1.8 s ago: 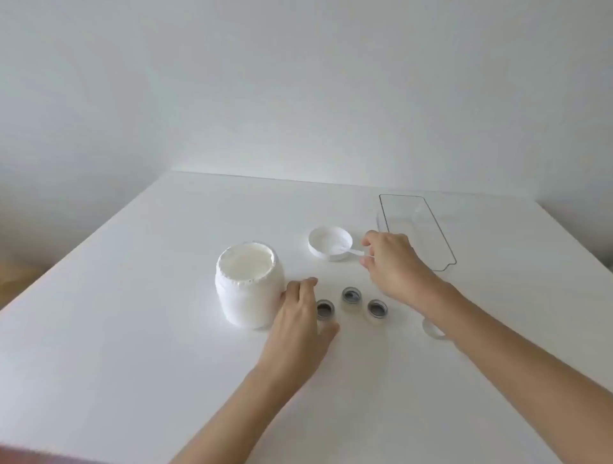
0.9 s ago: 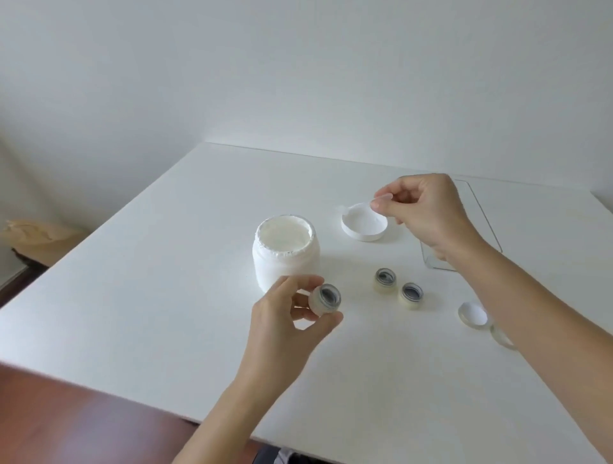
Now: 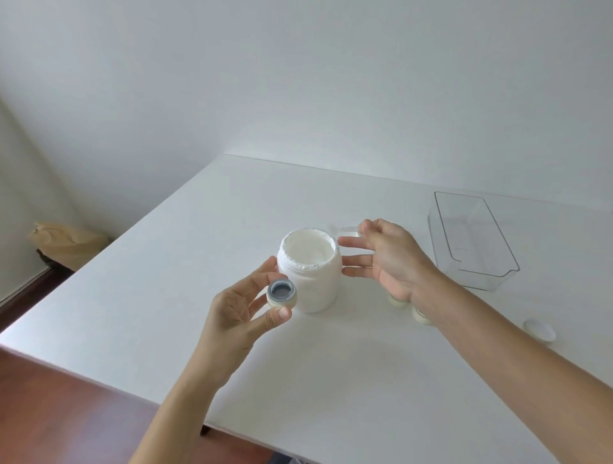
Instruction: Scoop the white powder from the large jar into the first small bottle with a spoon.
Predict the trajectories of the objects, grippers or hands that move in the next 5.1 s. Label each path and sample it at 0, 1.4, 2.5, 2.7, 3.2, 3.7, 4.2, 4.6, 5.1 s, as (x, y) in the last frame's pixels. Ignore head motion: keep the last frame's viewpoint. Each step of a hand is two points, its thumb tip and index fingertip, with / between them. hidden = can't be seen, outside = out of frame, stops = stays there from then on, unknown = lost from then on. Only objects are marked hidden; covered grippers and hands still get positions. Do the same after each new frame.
small translucent plastic spoon: (345, 231) (336, 246) (331, 229) (334, 228) (343, 248) (338, 256) (349, 216) (332, 216) (329, 226)
small cream bottle with a silver rim: (282, 294) (283, 273) (308, 238) (309, 239) (290, 245) (289, 249) (300, 247) (310, 241) (306, 238)
large white jar: (309, 271) (327, 280) stops
left hand: (291, 313)/(293, 285) (296, 295)/(287, 264) (328, 256)/(311, 235) (329, 256)/(313, 232) (308, 262)/(290, 238) (305, 265)/(290, 239) (314, 263)/(299, 239) (326, 256)/(309, 232) (321, 250)/(308, 231)
right hand: (360, 223)/(355, 236) (348, 216)/(355, 237) (348, 210)/(345, 215) (359, 207)/(353, 212) (348, 221)/(351, 232) (340, 226)/(358, 244) (367, 195)/(367, 214) (352, 181)/(355, 207) (351, 207)/(347, 209)

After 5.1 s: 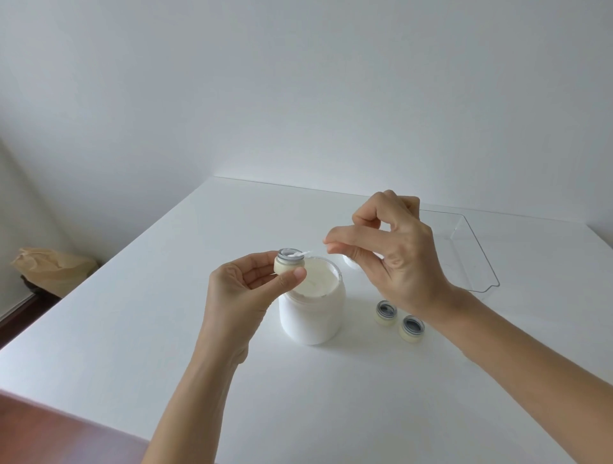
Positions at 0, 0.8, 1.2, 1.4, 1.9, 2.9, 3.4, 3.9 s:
small translucent plastic spoon: (310, 251) (318, 274) (323, 281) (329, 269) (376, 309) (385, 359) (394, 353) (322, 274)
small cream bottle with a silver rim: (289, 262) (282, 274) (298, 317) (315, 335) (355, 357) (358, 363) (354, 357) (351, 359)
left hand: (303, 274)/(291, 255) (298, 294)/(283, 264) (313, 344)/(296, 312) (331, 363)/(314, 329) (370, 376)/(351, 345) (371, 380)/(356, 348) (365, 375)/(351, 346) (365, 377)/(348, 344)
right hand: (330, 232)/(327, 233) (318, 256)/(327, 263) (321, 253)/(333, 271) (347, 240)/(351, 262) (397, 285)/(399, 313) (412, 348)/(410, 345) (445, 344)/(431, 342) (325, 253)/(330, 257)

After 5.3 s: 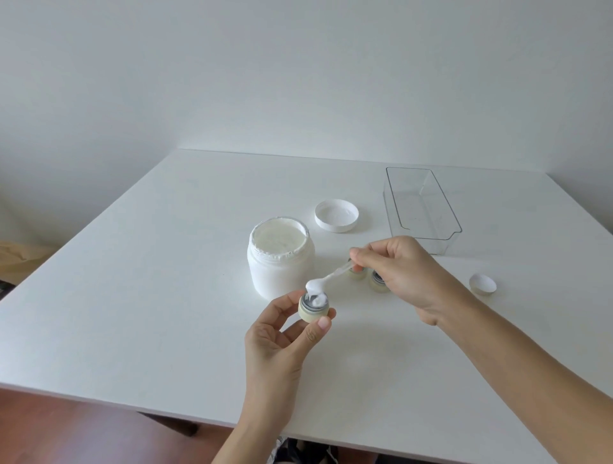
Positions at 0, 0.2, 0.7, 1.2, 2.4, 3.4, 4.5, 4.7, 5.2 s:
small translucent plastic spoon: (332, 275) (336, 284) (339, 274) (337, 307) (294, 235) (338, 283) (344, 303) (350, 299) (356, 264)
left hand: (330, 318)/(313, 292) (329, 318)/(312, 293) (328, 320)/(315, 294) (327, 319)/(314, 296) (321, 312)/(318, 290) (331, 323)/(317, 292) (322, 315)/(325, 302) (324, 318)/(321, 298) (332, 327)/(317, 298)
right hand: (349, 249)/(356, 274) (353, 255)/(358, 282) (370, 248)/(365, 262) (363, 306)/(366, 295) (296, 203)/(310, 221) (358, 256)/(359, 280) (373, 304)/(369, 291) (396, 292)/(389, 287) (392, 245)/(389, 272)

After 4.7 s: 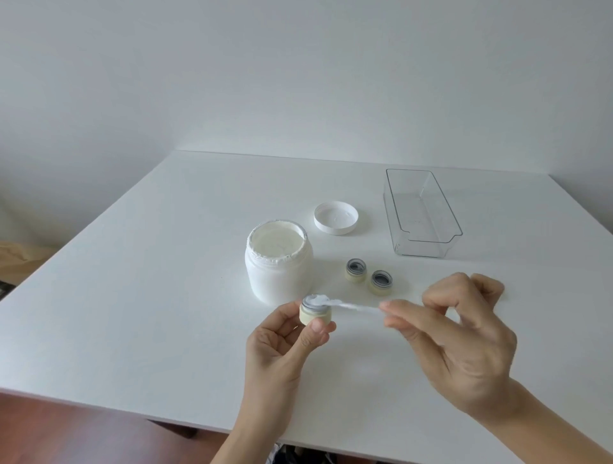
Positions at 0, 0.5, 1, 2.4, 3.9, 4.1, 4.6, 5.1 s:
small translucent plastic spoon: (348, 305) (354, 269) (284, 245) (342, 282) (356, 291) (353, 291) (350, 292) (351, 298)
left hand: (322, 324)/(319, 303) (330, 333)/(315, 303) (324, 324)/(312, 301) (328, 330)/(311, 298) (332, 336)/(308, 310) (333, 336)/(311, 307) (330, 329)/(320, 298) (331, 327)/(323, 295)
right hand: (393, 298)/(387, 293) (390, 250)/(387, 277) (276, 226)/(284, 234) (362, 254)/(360, 277) (389, 269)/(384, 296) (387, 270)/(381, 296) (381, 269)/(375, 292) (376, 274)/(375, 303)

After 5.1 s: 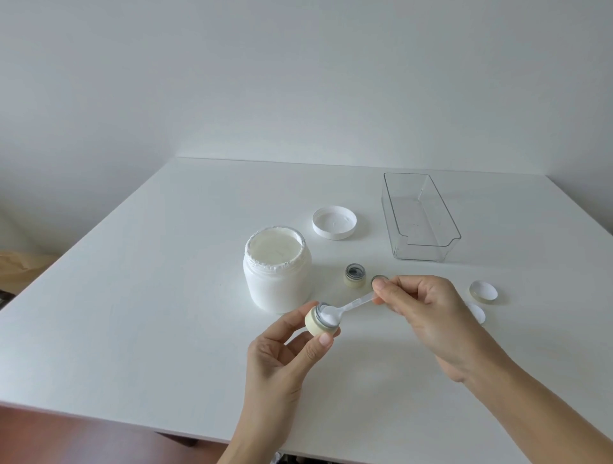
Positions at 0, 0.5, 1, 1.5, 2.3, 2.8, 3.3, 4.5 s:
small translucent plastic spoon: (350, 305) (300, 236) (308, 254) (338, 228) (339, 288) (336, 295) (345, 296) (330, 234)
small cream bottle with a silver rim: (323, 320) (318, 318) (317, 318) (314, 316) (318, 321) (316, 326) (310, 324) (305, 311)
left hand: (330, 335)/(321, 302) (328, 337)/(318, 303) (326, 336)/(316, 303) (324, 336)/(314, 302) (304, 323)/(324, 314) (297, 316)/(333, 326) (291, 312)/(323, 327) (301, 325)/(299, 303)
right hand: (374, 281)/(373, 309) (325, 219)/(323, 230) (346, 228)/(328, 244) (368, 211)/(367, 223) (366, 260)/(366, 285) (359, 262)/(360, 286) (363, 260)/(364, 284) (358, 219)/(356, 226)

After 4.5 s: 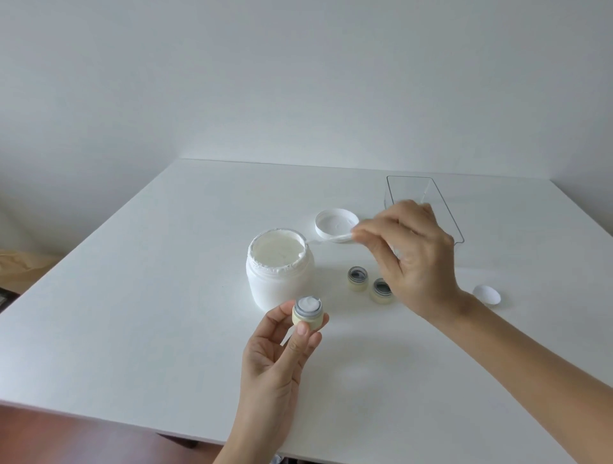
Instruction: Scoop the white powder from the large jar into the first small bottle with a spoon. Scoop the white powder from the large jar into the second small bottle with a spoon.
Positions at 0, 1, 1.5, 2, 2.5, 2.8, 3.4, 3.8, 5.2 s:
small translucent plastic spoon: (332, 237) (339, 293) (343, 288) (314, 238) (355, 232) (425, 241) (467, 275) (467, 273) (289, 247)
small cream bottle with a silver rim: (307, 314) (313, 318) (317, 322) (322, 320) (371, 329) (395, 330) stops
small cream bottle with a silver rim: (381, 291) (381, 291) (381, 291) (381, 291) (381, 291) (381, 291) (381, 291) (384, 281) (328, 323)
left hand: (303, 328)/(302, 305) (305, 328)/(314, 302) (310, 322)/(325, 308) (326, 339)/(321, 312) (383, 349)/(365, 307) (404, 348)/(391, 309) (367, 294)/(397, 257) (382, 289)/(397, 252) (344, 342)/(328, 316)
right hand: (361, 222)/(359, 229) (358, 264)/(360, 282) (363, 256)/(363, 273) (341, 215)/(340, 241) (383, 211)/(390, 233) (451, 228)/(449, 255) (494, 266)/(490, 282) (498, 266)/(491, 283) (302, 214)/(317, 230)

